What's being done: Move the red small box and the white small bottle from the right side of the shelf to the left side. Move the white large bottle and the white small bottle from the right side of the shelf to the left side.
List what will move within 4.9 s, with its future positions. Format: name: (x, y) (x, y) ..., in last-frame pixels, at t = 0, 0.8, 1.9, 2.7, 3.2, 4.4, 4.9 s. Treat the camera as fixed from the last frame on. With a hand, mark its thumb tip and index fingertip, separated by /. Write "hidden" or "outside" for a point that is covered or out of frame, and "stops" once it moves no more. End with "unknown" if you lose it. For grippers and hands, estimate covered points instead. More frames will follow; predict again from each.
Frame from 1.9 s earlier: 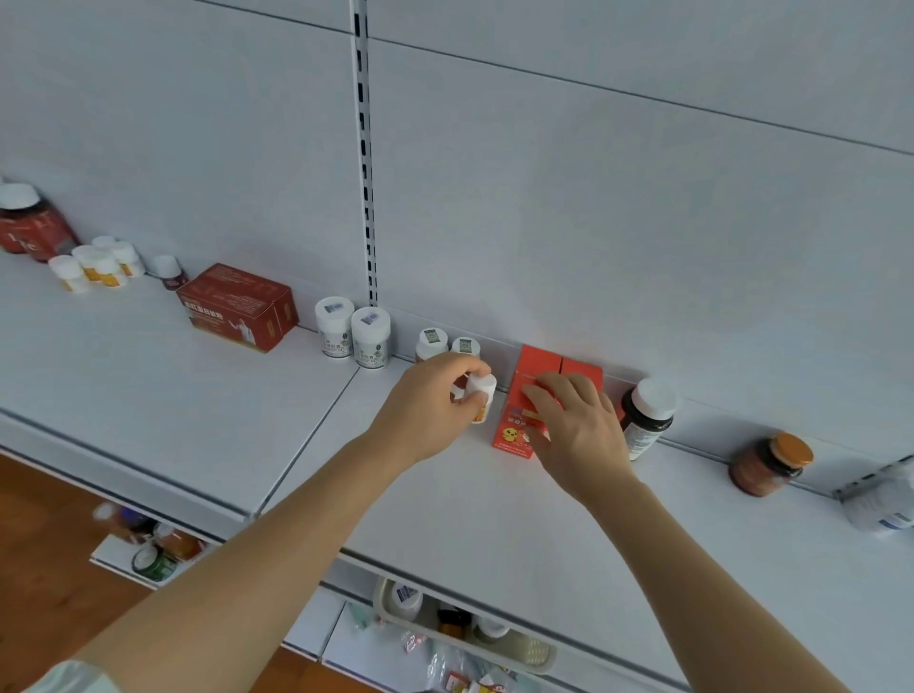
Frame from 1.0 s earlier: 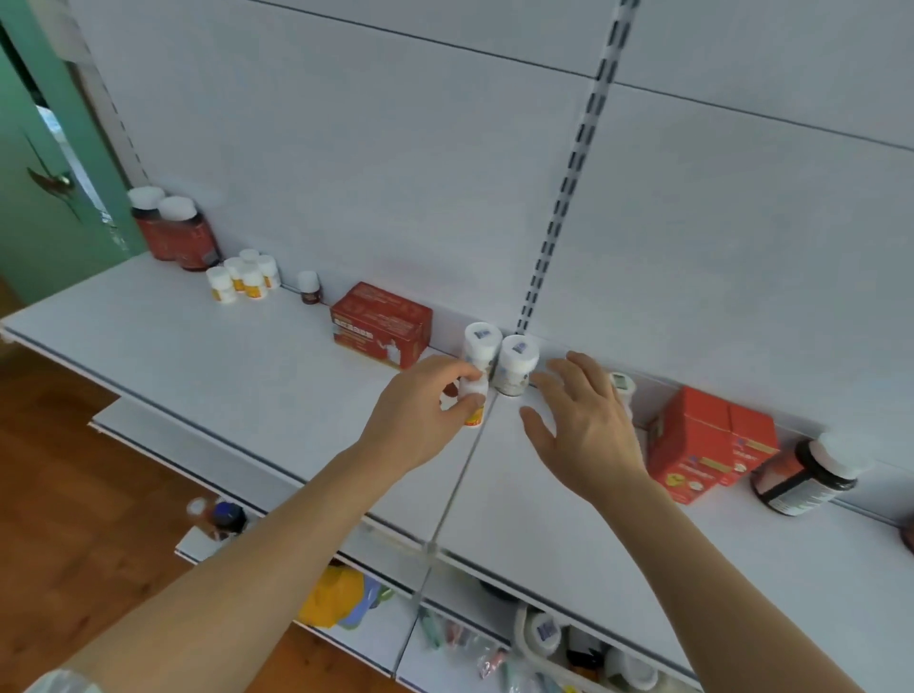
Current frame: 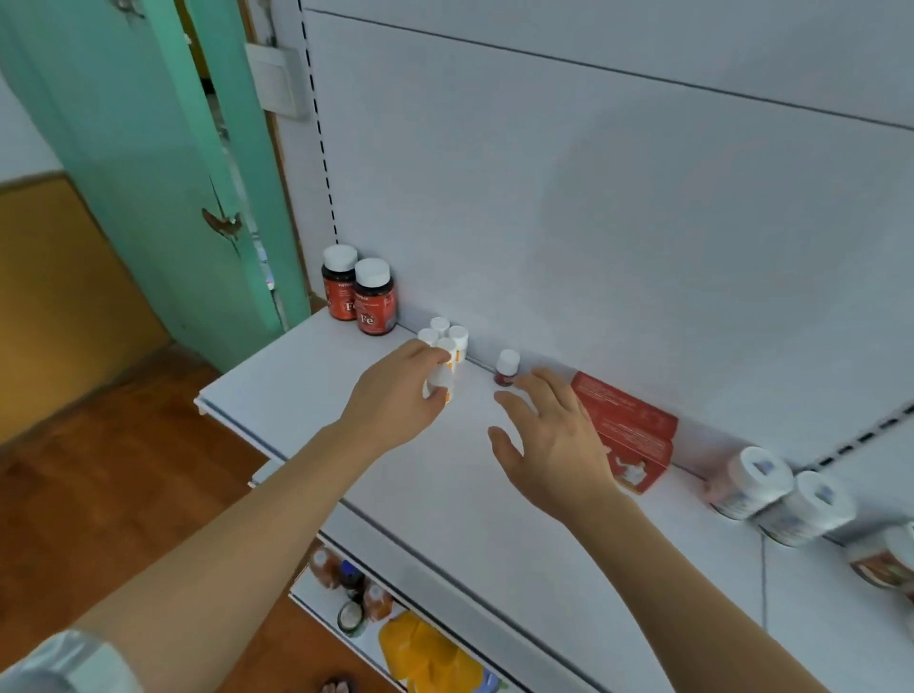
small white bottle with yellow label: (441, 374) (426, 354) (421, 364) hidden hidden hidden hidden
left hand: (442, 386)/(446, 357) (427, 371)/(434, 359) (577, 450)/(581, 401) unknown
right hand: (501, 428)/(511, 400) (462, 399)/(480, 381) (588, 501)/(648, 476) unknown

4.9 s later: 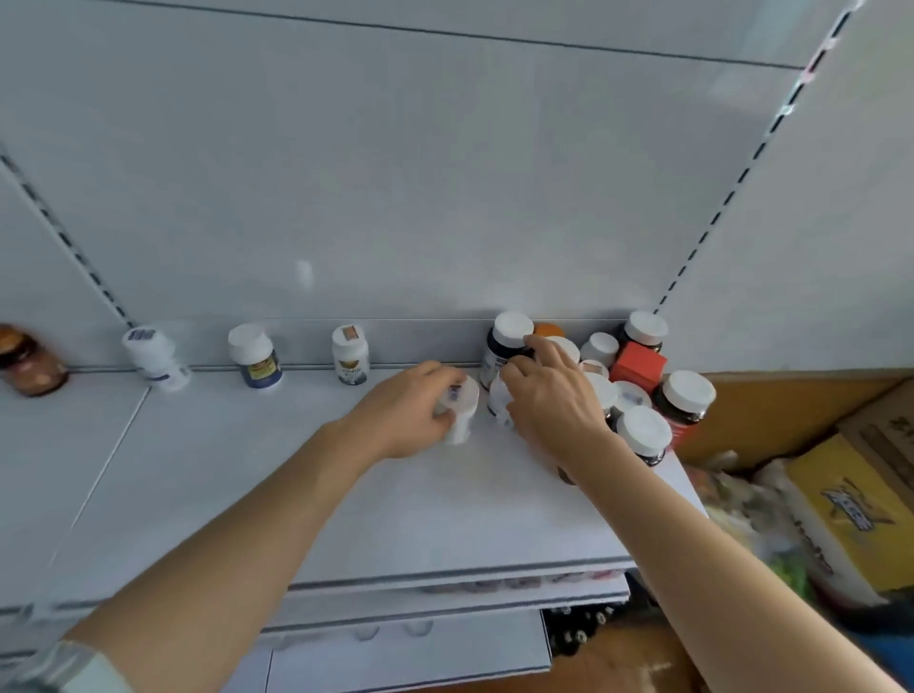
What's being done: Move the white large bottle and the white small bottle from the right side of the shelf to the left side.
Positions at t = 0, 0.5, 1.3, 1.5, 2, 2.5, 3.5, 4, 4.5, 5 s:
large white bottle with barcode lid: (460, 410) (440, 419) (442, 436) (436, 432) (418, 413) (387, 416) (223, 448) (139, 413) (108, 385) (107, 382)
small white bottle with blue stripe: (501, 400) (491, 416) (477, 438) (475, 432) (465, 410) (439, 408) (269, 453) (193, 377) (186, 362) (199, 362)
left hand: (456, 413)/(464, 377) (438, 421)/(446, 391) (433, 436)/(446, 397) (440, 429)/(441, 392) (410, 378)/(424, 360) (395, 386)/(389, 368) (207, 428)/(206, 390) (109, 401)/(102, 367) (69, 371)/(69, 340) (65, 371)/(71, 341)
right hand: (531, 409)/(523, 392) (505, 416)/(506, 401) (484, 428)/(467, 404) (482, 421)/(469, 393) (478, 388)/(461, 347) (455, 384)/(427, 357) (273, 433)/(264, 406) (198, 365)/(185, 342) (208, 357)/(186, 342) (221, 369)/(202, 344)

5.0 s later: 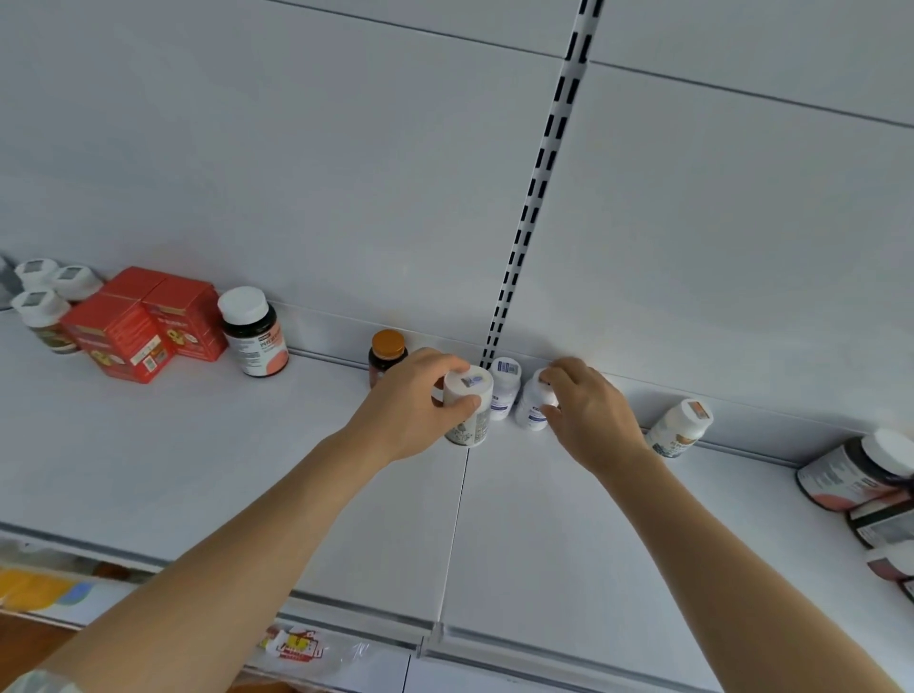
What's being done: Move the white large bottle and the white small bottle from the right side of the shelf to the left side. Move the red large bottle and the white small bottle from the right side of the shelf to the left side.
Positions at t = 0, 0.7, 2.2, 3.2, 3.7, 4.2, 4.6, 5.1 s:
large white bottle with barcode lid: (467, 406) (466, 410) outside outside outside outside outside outside
left hand: (474, 399)/(468, 367) (478, 408)/(466, 372) outside outside outside outside outside outside
right hand: (558, 415)/(550, 388) (549, 412)/(554, 386) outside outside outside outside outside outside/(71, 443)

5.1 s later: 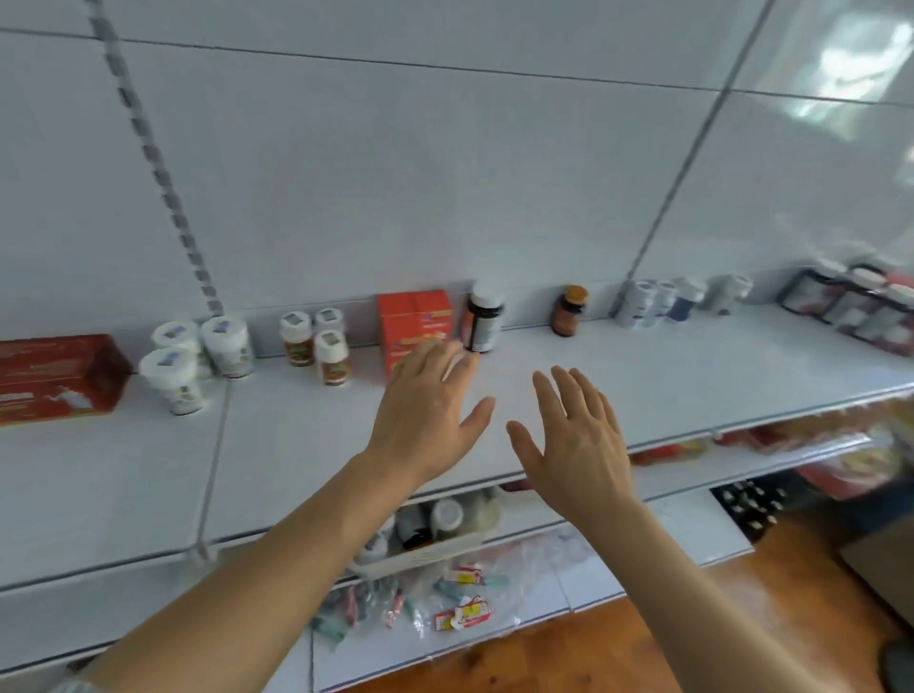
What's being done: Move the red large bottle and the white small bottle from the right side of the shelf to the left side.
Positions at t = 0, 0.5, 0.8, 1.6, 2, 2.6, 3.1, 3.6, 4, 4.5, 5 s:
large red Fe bottle with white cap: hidden outside outside outside outside outside outside outside outside (724, 423) (466, 536)
small white bottle with yellow label: hidden outside outside outside outside outside outside outside outside (753, 382) (495, 464)
left hand: (488, 395)/(469, 359) (803, 416)/(787, 373) outside/(911, 346) outside outside outside outside outside outside (783, 370)/(753, 361) (495, 477)/(458, 465)
right hand: (516, 419)/(544, 380) (836, 440)/(874, 402) outside outside outside outside outside outside outside (777, 366)/(755, 359) (507, 463)/(477, 453)

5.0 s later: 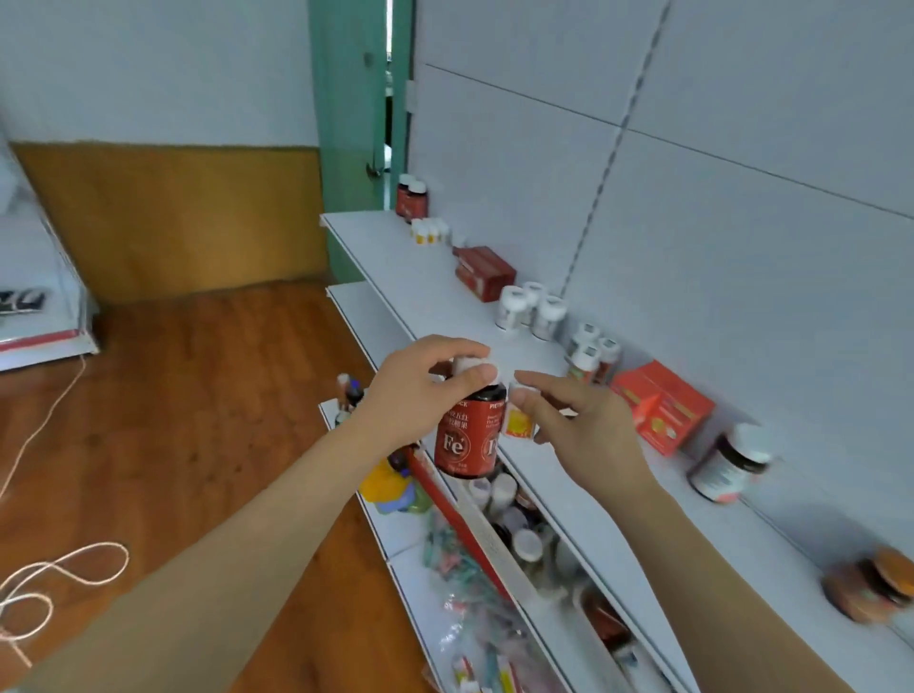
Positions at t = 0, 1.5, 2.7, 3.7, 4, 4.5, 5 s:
large red Fe bottle with white cap: (470, 420) (337, 172) (369, 177) (372, 175) (373, 175) (370, 170) (365, 169)
small white bottle with yellow label: (523, 412) (383, 208) (406, 231) hidden hidden (398, 218) (398, 218)
left hand: (494, 367)/(494, 354) (350, 170)/(357, 164) (380, 185)/(391, 178) (385, 185)/(395, 176) (386, 186)/(392, 178) (385, 185)/(394, 171) (385, 205)/(408, 203)
right hand: (517, 395)/(515, 378) (379, 206)/(386, 200) (402, 236)/(406, 226) (389, 212)/(397, 205) (388, 214)/(396, 207) (385, 214)/(402, 210) (379, 222)/(407, 227)

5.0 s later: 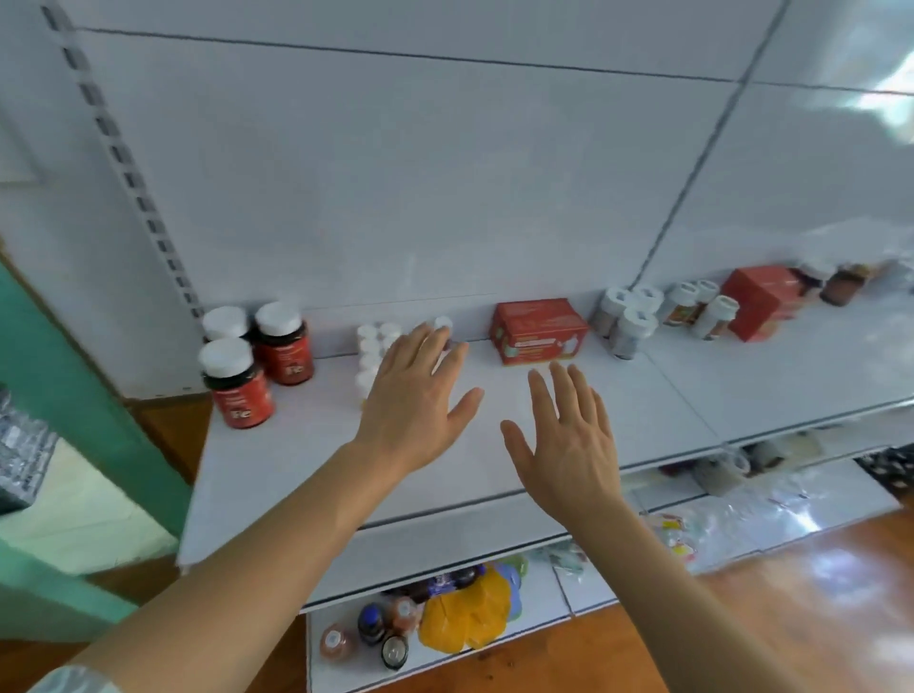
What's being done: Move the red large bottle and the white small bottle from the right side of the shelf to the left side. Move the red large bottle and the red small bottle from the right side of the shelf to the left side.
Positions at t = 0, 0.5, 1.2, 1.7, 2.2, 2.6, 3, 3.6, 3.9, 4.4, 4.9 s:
left hand: (475, 388)/(455, 349) (860, 423)/(808, 372) outside outside outside outside outside outside outside outside outside
right hand: (510, 417)/(541, 377) (900, 458)/outside outside outside outside outside outside outside outside outside outside

